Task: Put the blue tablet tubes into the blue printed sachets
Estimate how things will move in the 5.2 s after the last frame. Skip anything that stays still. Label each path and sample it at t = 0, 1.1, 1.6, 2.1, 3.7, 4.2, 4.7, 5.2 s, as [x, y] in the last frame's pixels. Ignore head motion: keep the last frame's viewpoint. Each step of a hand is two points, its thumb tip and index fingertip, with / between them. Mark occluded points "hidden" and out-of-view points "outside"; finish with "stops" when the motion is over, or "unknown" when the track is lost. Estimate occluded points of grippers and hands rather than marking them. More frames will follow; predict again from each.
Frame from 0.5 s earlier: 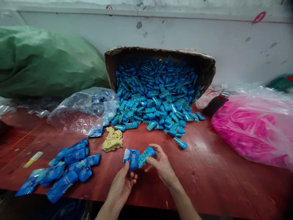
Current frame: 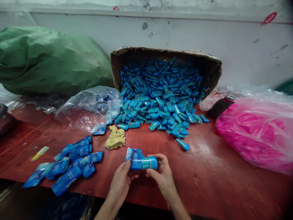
blue tablet tube: [148, 163] [144, 177] [143, 170] [142, 173] hidden hidden hidden hidden
blue printed sachet: [136, 163] [141, 169] [138, 167] [138, 167] [105, 159] [100, 158] [96, 158] [96, 158]
left hand: [133, 161]/[134, 163] [141, 169]/[145, 168] [141, 168]/[143, 167] [141, 166]/[143, 166] [111, 161]/[108, 157] [110, 153]/[105, 146] [119, 160]/[118, 152] [131, 161]/[132, 154]
right hand: [147, 170]/[153, 158] [143, 190]/[145, 160] [146, 176]/[146, 163] [144, 181]/[146, 168] [147, 173]/[144, 173] [119, 142]/[120, 141] [138, 156]/[137, 156] [138, 157]/[136, 157]

